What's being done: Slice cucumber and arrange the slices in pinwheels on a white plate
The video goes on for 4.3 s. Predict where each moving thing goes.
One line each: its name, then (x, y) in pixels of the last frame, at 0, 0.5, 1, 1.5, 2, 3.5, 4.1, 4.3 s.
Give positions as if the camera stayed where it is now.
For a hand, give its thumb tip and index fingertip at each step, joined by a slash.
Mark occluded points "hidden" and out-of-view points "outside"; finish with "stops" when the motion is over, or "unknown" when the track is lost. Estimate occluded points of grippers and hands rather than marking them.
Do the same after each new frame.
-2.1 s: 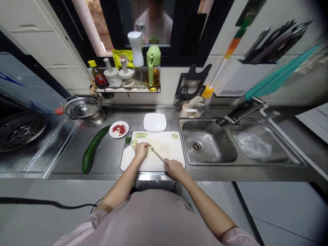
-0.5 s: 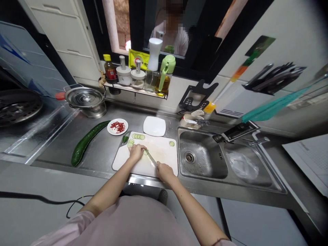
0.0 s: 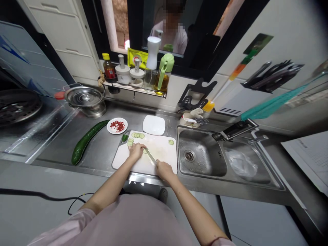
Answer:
kitchen knife: (152, 158) (153, 159) (154, 161) (160, 162) (166, 156) stops
cucumber slice: (146, 151) (145, 151) (145, 151) (146, 151) (147, 150) (129, 146) hidden hidden
left hand: (142, 147)/(146, 148) (143, 147)/(145, 148) (142, 147)/(146, 148) (142, 147)/(145, 147) (145, 150)/(146, 148) (126, 144)/(128, 144) (143, 136)/(142, 133) (142, 136)/(142, 134)
right hand: (158, 166)/(157, 165) (158, 166)/(157, 165) (161, 169)/(159, 168) (165, 170)/(165, 170) (169, 163)/(170, 164) stops

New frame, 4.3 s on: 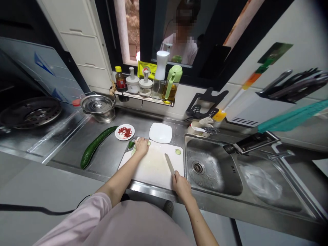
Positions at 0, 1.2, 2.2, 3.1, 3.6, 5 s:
kitchen knife: (170, 166) (163, 169) (159, 169) stops
cucumber slice: (149, 143) (152, 159) stops
left hand: (148, 144)/(148, 142) (148, 155)/(150, 155) stops
right hand: (174, 175)/(174, 175) (168, 176)/(168, 177) (164, 178)/(164, 177) stops

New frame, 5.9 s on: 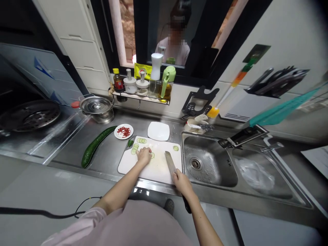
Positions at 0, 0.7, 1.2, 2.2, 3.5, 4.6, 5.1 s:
kitchen knife: (171, 165) (169, 164) (168, 163) (167, 161) (167, 161) (161, 164) (160, 163)
cucumber slice: (152, 155) (140, 155) (133, 154) hidden (133, 154) stops
cucumber slice: (144, 141) (144, 141) (144, 141) (144, 141) (154, 156) stops
left hand: (150, 154)/(150, 153) (138, 154)/(139, 153) (130, 153)/(130, 152) (142, 146)/(141, 142) (153, 153)/(154, 153) (150, 153)/(152, 151) (150, 153)/(152, 151)
right hand: (174, 173)/(174, 174) (172, 171)/(171, 172) (171, 170)/(171, 170) (170, 170)/(170, 170) (171, 170)/(170, 169) (167, 171)/(166, 171) (168, 171)/(165, 171)

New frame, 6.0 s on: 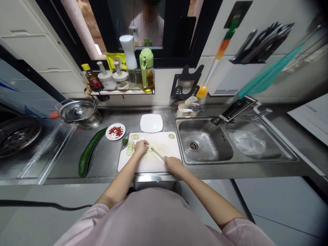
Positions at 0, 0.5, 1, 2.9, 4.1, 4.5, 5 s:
kitchen knife: (159, 155) (161, 156) (158, 155) (166, 148) stops
cucumber slice: (151, 149) (151, 148) (150, 149) hidden hidden hidden (130, 155)
cucumber slice: (136, 137) (136, 137) (136, 137) (136, 137) (138, 136) (138, 137) (151, 146)
right hand: (167, 162)/(165, 161) (169, 164)/(167, 163) (167, 161)/(165, 161) (170, 155)/(171, 155) stops

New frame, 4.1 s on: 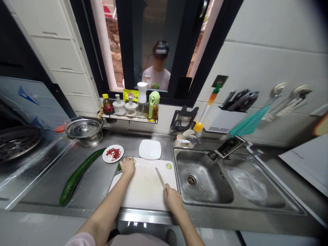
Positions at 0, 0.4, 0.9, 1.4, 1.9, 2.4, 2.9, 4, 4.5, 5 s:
kitchen knife: (161, 180) (161, 180) (161, 180) (153, 186) (153, 186) (152, 187) (151, 184) (153, 187) stops
cucumber slice: (134, 161) (134, 162) (146, 175) stops
left hand: (132, 161)/(133, 160) (132, 160)/(133, 159) (144, 172)/(145, 171) (141, 173)/(143, 171) stops
right hand: (166, 189)/(165, 189) (166, 189)/(165, 188) (165, 189)/(165, 189) (159, 193)/(159, 194) (159, 195)/(158, 195) (158, 197)/(157, 195) (158, 195)/(155, 192) (160, 200)/(158, 197) stops

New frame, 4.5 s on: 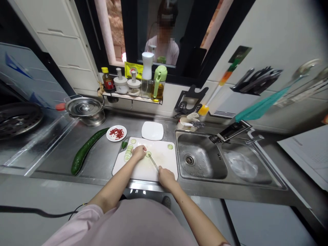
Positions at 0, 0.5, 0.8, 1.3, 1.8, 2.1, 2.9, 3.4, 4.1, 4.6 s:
kitchen knife: (155, 163) (155, 164) (160, 166) (166, 159) (166, 160) (165, 158) stops
cucumber slice: (148, 154) (148, 154) (148, 154) (149, 154) (145, 158) (130, 161) (126, 161) hidden hidden hidden
left hand: (145, 153)/(145, 151) (145, 153)/(146, 151) (145, 151)/(146, 151) (147, 154)/(147, 152) (143, 157)/(143, 154) (128, 161)/(128, 159) (122, 160)/(123, 158) (129, 153)/(129, 150) (133, 139)/(135, 138) (133, 138)/(134, 136)
right hand: (162, 173)/(159, 171) (162, 174)/(160, 172) (166, 173)/(165, 173) (169, 167)/(169, 166) (169, 166)/(169, 166) stops

